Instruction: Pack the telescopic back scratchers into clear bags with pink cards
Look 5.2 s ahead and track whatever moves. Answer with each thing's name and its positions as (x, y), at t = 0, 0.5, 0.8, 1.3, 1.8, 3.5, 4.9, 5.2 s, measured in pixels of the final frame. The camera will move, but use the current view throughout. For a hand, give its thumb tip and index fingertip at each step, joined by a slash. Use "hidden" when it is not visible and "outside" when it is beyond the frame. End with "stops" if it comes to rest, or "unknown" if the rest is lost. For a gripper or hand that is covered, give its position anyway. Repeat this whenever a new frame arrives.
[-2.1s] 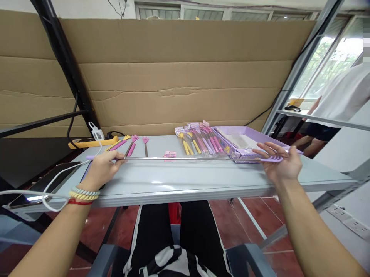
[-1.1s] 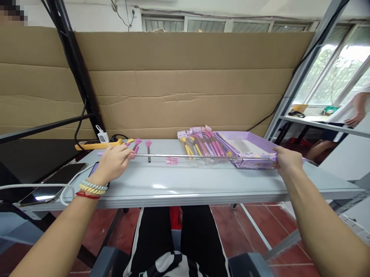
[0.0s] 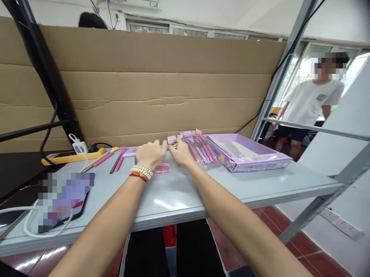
purple telescopic back scratcher: (155, 151) (174, 144) (176, 144) (191, 139) (177, 147) (164, 138) (170, 135) (190, 134)
clear plastic bag: hidden hidden hidden hidden hidden (241, 132) (163, 147) (163, 154)
left hand: (165, 142)/(159, 149) (167, 149)/(162, 153) (173, 149)/(167, 156) (157, 155)/(157, 154) (166, 169)/(162, 163) (161, 144)/(161, 153) (164, 142)/(165, 145) (160, 147)/(151, 140)
right hand: (169, 146)/(171, 146) (181, 134)/(185, 142) (181, 132)/(179, 142) (181, 136)/(185, 139) (171, 142)/(176, 152) (236, 133)/(234, 133) (166, 149)/(165, 152) (173, 143)/(174, 145)

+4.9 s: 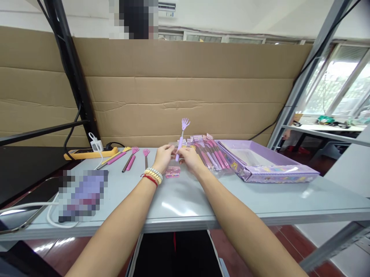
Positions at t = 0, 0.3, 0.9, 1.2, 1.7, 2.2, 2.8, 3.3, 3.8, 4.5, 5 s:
purple telescopic back scratcher: (182, 138) (203, 139) (202, 136) (174, 141) (171, 147) (172, 147) (175, 146) (176, 145) (172, 140) (166, 142) (159, 141)
clear plastic bag: (174, 150) (173, 157) (179, 154) (158, 138) (144, 138) (145, 137) (151, 135) (153, 134) (146, 131) (145, 131) (149, 136)
left hand: (175, 145)/(176, 148) (171, 150)/(162, 142) (185, 160)/(179, 153) (165, 143)/(163, 143) (148, 137)/(146, 138) (152, 135)/(151, 138) (149, 133)/(153, 136) (156, 133)/(159, 137) (179, 146)/(176, 145) (165, 135)/(164, 138) (158, 133)/(157, 138)
right hand: (177, 152)/(176, 155) (185, 147)/(185, 148) (182, 146)/(192, 152) (178, 149)/(181, 156) (180, 151)/(178, 153) (182, 152)/(179, 149) (182, 151)/(179, 149) (182, 151)/(180, 149) (177, 151)/(179, 142) unknown

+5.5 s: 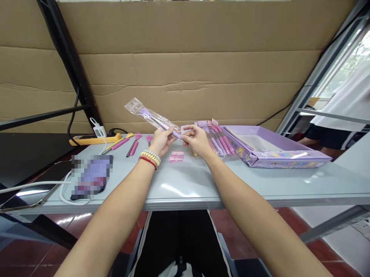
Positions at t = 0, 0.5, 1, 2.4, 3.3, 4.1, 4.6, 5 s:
purple telescopic back scratcher: (160, 124) (156, 124) (164, 127) (163, 122) (187, 131) (184, 131) (183, 133) (185, 134)
clear plastic bag: (153, 118) (153, 122) (162, 125) (162, 119) (191, 128) (189, 129) stops
pink header card: hidden hidden hidden (177, 153) (212, 125) (216, 119) (212, 121) (218, 119)
left hand: (174, 126)/(173, 127) (166, 123)/(168, 127) (173, 129)/(175, 132) (169, 129)/(170, 131) (172, 142)/(175, 144) (165, 142)/(169, 141) (166, 144)/(168, 147) (167, 145)/(169, 147)
right hand: (178, 136)/(184, 130) (179, 137)/(181, 128) (176, 144)/(176, 141) (177, 157)/(178, 153) (210, 124)/(210, 126) (218, 121)/(222, 122) (213, 123)/(217, 121) (219, 120)/(219, 119)

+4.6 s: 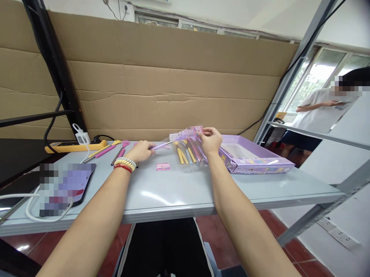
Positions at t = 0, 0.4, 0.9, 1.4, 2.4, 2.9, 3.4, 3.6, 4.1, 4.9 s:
purple telescopic back scratcher: (171, 142) (172, 142) (172, 147) (168, 145) (167, 143) (168, 145) (168, 146) (169, 148) (174, 131) (185, 137)
clear plastic bag: (175, 140) (176, 140) (175, 145) (172, 144) (171, 142) (171, 144) (171, 145) (172, 147) (175, 128) (183, 133)
pink header card: (198, 131) (203, 129) (195, 134) (193, 135) (191, 134) (190, 136) (189, 136) (191, 138) (179, 104) (173, 113)
left hand: (154, 152)/(155, 155) (155, 153)/(157, 155) (159, 157)/(158, 159) (152, 154)/(153, 156) (152, 154)/(154, 155) (152, 156)/(153, 157) (153, 157)/(154, 158) (155, 159)/(154, 160) (178, 149)/(175, 149) (187, 148)/(189, 154)
right hand: (198, 133)/(202, 131) (203, 130)/(204, 129) (193, 133)/(195, 135) (194, 137)/(200, 136) (194, 135)/(196, 134) (194, 137)/(192, 138) (194, 132)/(190, 135) (192, 135)/(193, 139) (168, 154)/(174, 151) (186, 153)/(193, 156)

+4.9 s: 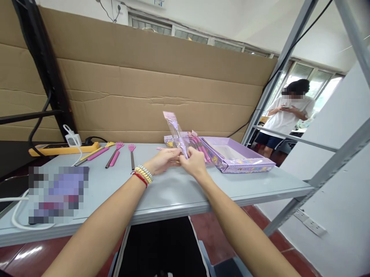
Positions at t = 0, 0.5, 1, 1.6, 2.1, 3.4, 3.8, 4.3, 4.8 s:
purple telescopic back scratcher: (180, 139) (195, 145) hidden hidden hidden hidden hidden hidden hidden
clear plastic bag: (178, 135) (194, 143) hidden hidden hidden hidden hidden hidden hidden
pink header card: (169, 116) (189, 131) stops
pink-clawed telescopic scratcher shaft: (132, 157) (132, 157) (132, 157) (131, 153) (142, 148) (176, 148) (182, 144) (181, 144) (184, 141)
pink handle grip: (114, 158) (114, 158) (114, 158) (114, 158) (114, 158) (124, 156) (148, 146) (152, 147) (153, 146)
left hand: (183, 150)/(184, 155) (164, 145)/(162, 146) (130, 134)/(130, 132) (140, 158)/(132, 156) (141, 157)/(138, 158) (126, 155)/(121, 156) (143, 148)/(144, 148) (148, 148)/(150, 149) (147, 147)/(150, 148)
right hand: (182, 154)/(188, 157) (195, 153)/(202, 150) (188, 145)/(195, 142) (180, 148)/(180, 151) (175, 148)/(176, 151) (182, 134)/(178, 143) (191, 133)/(185, 140) (187, 133)/(183, 140) (194, 130)/(190, 139)

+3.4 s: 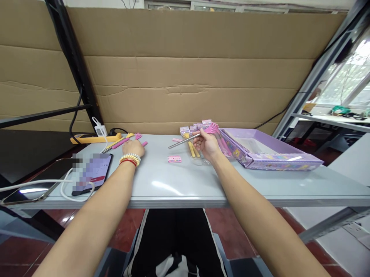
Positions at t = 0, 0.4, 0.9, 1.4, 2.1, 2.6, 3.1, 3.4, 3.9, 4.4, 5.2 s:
pink-clawed telescopic scratcher shaft: (192, 138) (199, 133) (198, 133) (201, 130) (221, 135) (212, 138) (215, 139) (212, 140) (214, 148) (213, 149) (216, 144)
pink handle grip: (142, 145) (164, 136) (168, 136) (168, 135) (184, 148) (187, 149) (192, 152) (196, 157) (205, 170) (204, 170) (200, 159)
left hand: (144, 145)/(140, 146) (159, 138)/(161, 139) (164, 138)/(166, 139) (163, 137)/(165, 139) (184, 148)/(180, 157) (188, 148)/(182, 159) (197, 151)/(184, 162) (204, 158)/(196, 166) (217, 171)/(211, 178) (217, 172)/(212, 179) (212, 154)/(210, 156)
right hand: (200, 124)/(194, 134) (210, 122)/(202, 131) (205, 123)/(201, 131) (213, 120)/(208, 129) (248, 113)/(239, 133) (225, 118)/(215, 139) (232, 109)/(225, 134) (219, 112)/(218, 134) (213, 110)/(218, 131) (212, 114)/(219, 134) (226, 113)/(224, 131)

